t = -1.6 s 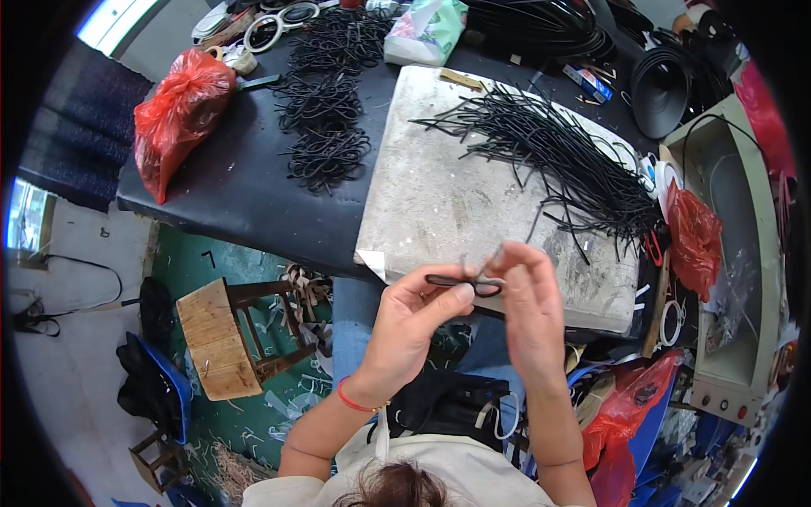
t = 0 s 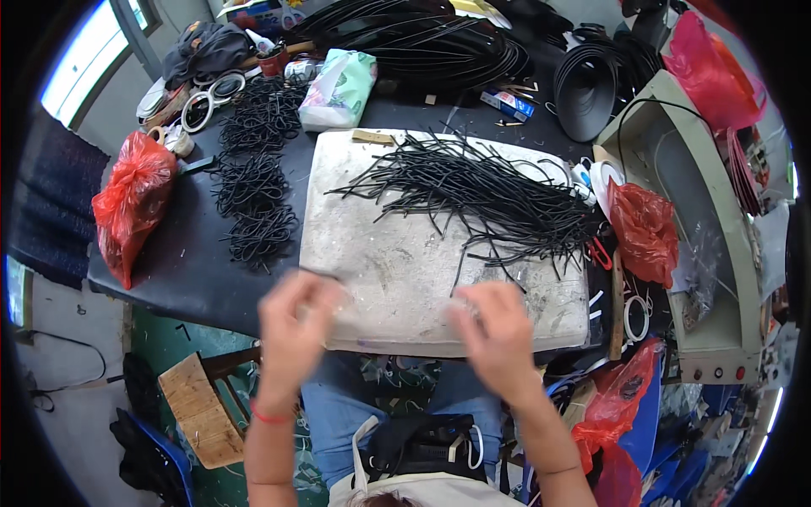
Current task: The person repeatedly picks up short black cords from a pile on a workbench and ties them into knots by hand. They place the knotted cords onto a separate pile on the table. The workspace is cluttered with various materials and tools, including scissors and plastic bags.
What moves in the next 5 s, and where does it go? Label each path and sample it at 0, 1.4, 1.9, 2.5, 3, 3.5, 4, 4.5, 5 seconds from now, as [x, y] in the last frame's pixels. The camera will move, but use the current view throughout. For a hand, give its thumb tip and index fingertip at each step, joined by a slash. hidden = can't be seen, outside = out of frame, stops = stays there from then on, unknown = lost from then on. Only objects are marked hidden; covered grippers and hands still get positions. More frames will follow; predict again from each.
short black cord: [461, 260] [384, 289] [378, 295] [396, 307] [402, 316] [404, 322] [402, 320] [414, 352] [415, 349]
left hand: [339, 294]/[337, 285] [390, 313]/[404, 299] [376, 303]/[392, 299] [390, 320]/[399, 325] [393, 328]/[405, 309] [397, 333]/[396, 312] [394, 333]/[391, 316] [409, 359]/[406, 333] [406, 359]/[407, 345]
right hand: [464, 309]/[469, 299] [422, 320]/[415, 301] [427, 326]/[419, 310] [442, 326]/[436, 311] [423, 338]/[416, 326] [416, 335]/[416, 334] [407, 332]/[414, 333] [415, 322]/[414, 320] [436, 308]/[435, 320]

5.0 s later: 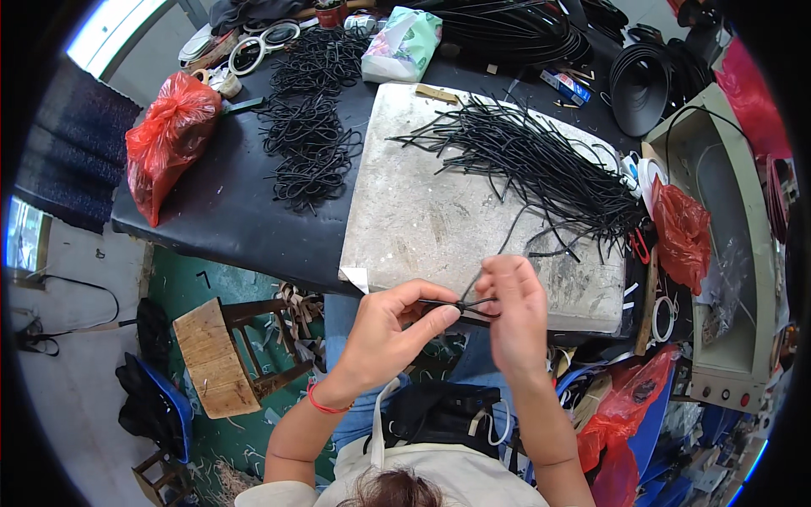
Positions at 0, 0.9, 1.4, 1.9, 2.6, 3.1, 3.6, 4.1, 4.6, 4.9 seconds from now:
short black cord: [463, 304] [467, 312] [471, 312] [468, 316] [456, 288] [467, 303] [468, 285] hidden hidden hidden
short black cord: [561, 251] [561, 251] [561, 251] [561, 251] [561, 251] [561, 251] [561, 251] [547, 253] [513, 268] [481, 298]
left hand: [452, 314]/[452, 301] [450, 328]/[458, 315] [468, 326]/[468, 311] [460, 326]/[459, 322] [450, 283]/[460, 277] [462, 307]/[469, 310] [452, 293]/[457, 279] [322, 181]/[307, 174] [495, 279]/[501, 259] [444, 320]/[448, 314]
right hand: [489, 265]/[484, 279] [477, 276]/[481, 300] [474, 291]/[483, 306] [475, 301]/[471, 311] [493, 272]/[481, 271] [478, 272]/[463, 285] [487, 276]/[473, 281] [553, 252]/[549, 241] [524, 273]/[522, 263] [512, 287]/[510, 276]

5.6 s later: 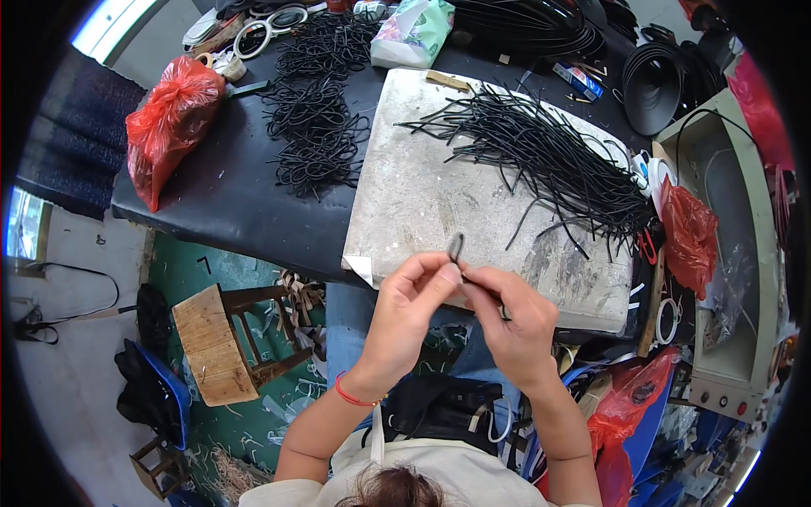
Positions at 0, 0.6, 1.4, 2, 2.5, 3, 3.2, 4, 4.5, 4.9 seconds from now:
short black cord: [456, 256] [469, 276] [468, 281] [468, 278] [478, 296] [487, 313] [477, 313] [475, 288] [471, 300] [476, 301]
left hand: [446, 267]/[457, 264] [457, 280]/[467, 283] [456, 282]/[466, 270] [457, 287]/[458, 272] [468, 318]/[464, 292] [476, 324]/[474, 312] [472, 324]/[470, 312] [468, 309]/[468, 284] [467, 308]/[475, 303] [474, 314]/[481, 310]
right hand: [475, 289]/[474, 266] [493, 296]/[486, 274] [471, 317]/[464, 302] [473, 285]/[480, 289] [479, 294]/[480, 293] [500, 276]/[495, 283] [486, 295]/[484, 303] [495, 265]/[488, 286] [481, 283]/[469, 287] [488, 271]/[476, 283]

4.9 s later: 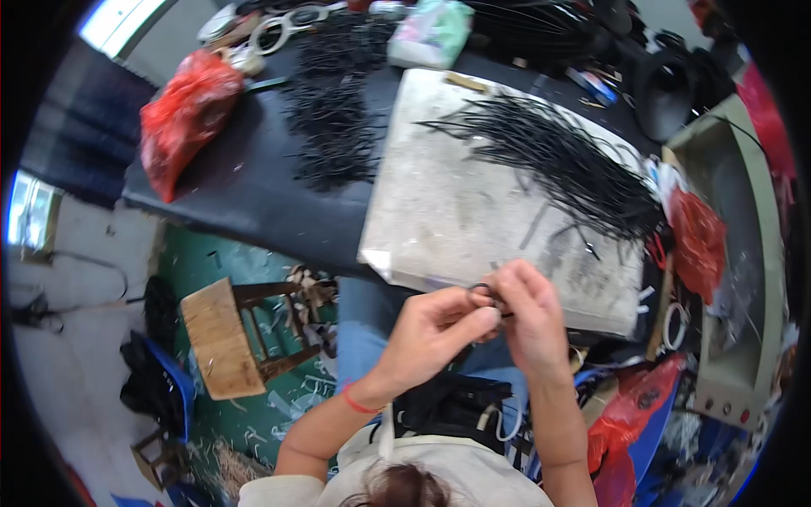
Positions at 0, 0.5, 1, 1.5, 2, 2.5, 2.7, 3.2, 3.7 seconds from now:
short black cord: [542, 210] [542, 210] [542, 210] [542, 210] [551, 208] [520, 252] [480, 232] [433, 244] [486, 274]
left hand: [488, 313]/[495, 310] [489, 304]/[486, 305] [454, 280]/[479, 286] [458, 283]/[476, 287] [464, 213]/[459, 180] [475, 288]/[485, 284] [473, 269]/[485, 267] [437, 250]/[449, 249] [478, 288]/[490, 288]
right hand: [503, 272]/[491, 283] [509, 280]/[507, 296] [543, 274]/[492, 275] [522, 287]/[486, 289] [573, 220]/[571, 200] [554, 248]/[561, 236] [515, 266]/[518, 249] [503, 292]/[506, 275] [491, 286]/[504, 280]

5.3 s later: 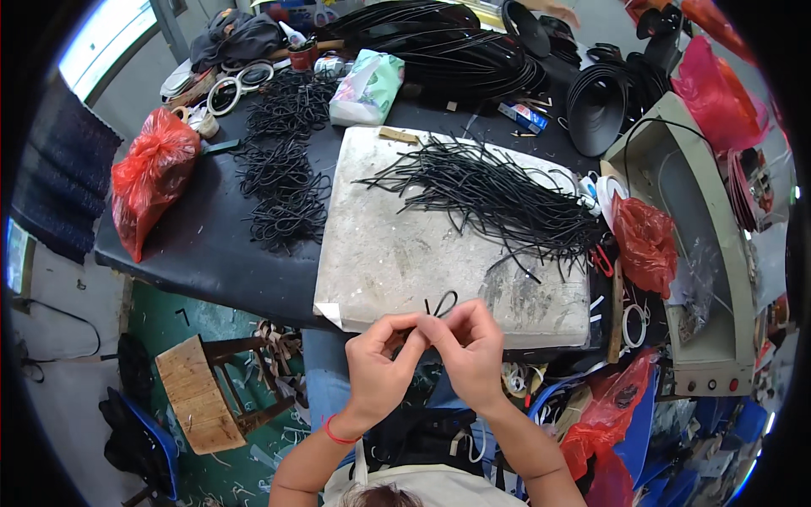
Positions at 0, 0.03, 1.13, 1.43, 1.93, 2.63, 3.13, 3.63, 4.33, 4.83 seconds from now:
short black cord: [437, 313] [441, 314] [438, 347] [426, 343] [431, 339] [414, 324] [419, 343] [416, 336] stops
left hand: [422, 327]/[423, 316] [423, 330]/[424, 320] [427, 364]/[427, 348] [419, 356]/[427, 344] [425, 351]/[429, 344] [406, 323]/[413, 318] [421, 344]/[433, 347] [415, 339]/[427, 334] [407, 338]/[418, 332] [420, 345]/[420, 341]
right hand: [433, 318]/[441, 319] [436, 316]/[445, 316] [446, 310]/[443, 314] [446, 322]/[436, 333] [436, 322]/[437, 334] [427, 341]/[417, 332] [434, 321]/[421, 329] [448, 296]/[432, 307] [451, 323]/[446, 324] [431, 343]/[428, 335]

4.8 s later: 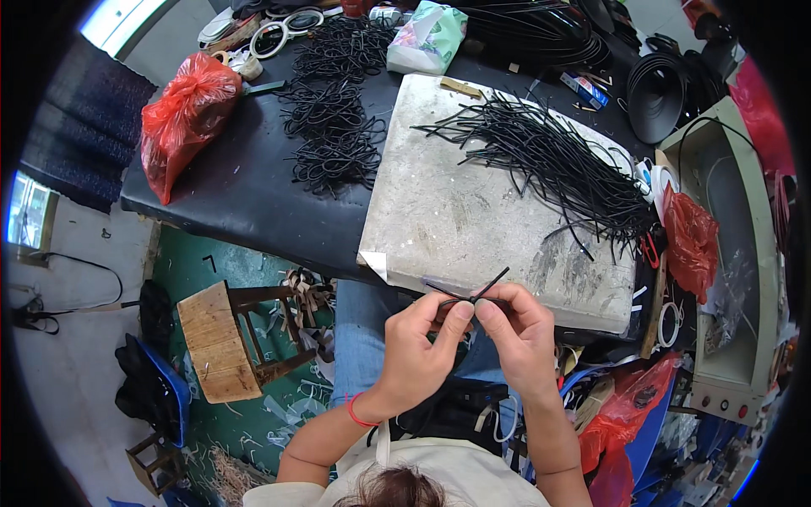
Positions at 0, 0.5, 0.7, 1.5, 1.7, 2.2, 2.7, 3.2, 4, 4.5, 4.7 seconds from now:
short black cord: hidden hidden hidden [540, 186] [540, 191] [524, 210] [494, 255] [463, 230] [418, 249] [462, 267] [447, 269]
left hand: [468, 308]/[467, 304] [469, 313]/[476, 307] [472, 323]/[480, 309] [347, 154]/[331, 132] [434, 215]/[437, 189] [476, 250]/[493, 221] [432, 286]/[440, 276] [448, 273]/[457, 280] [422, 254]/[435, 255] [457, 283]/[468, 283] [441, 276]/[451, 280]
right hand: [481, 307]/[478, 298] [487, 286]/[484, 303] [490, 293]/[494, 310] [543, 183]/[545, 174] [547, 196]/[547, 184] [535, 231]/[529, 212] [543, 246]/[550, 230] [490, 270]/[493, 253] [483, 297]/[477, 276] [479, 293]/[474, 269] [493, 298]/[490, 276]

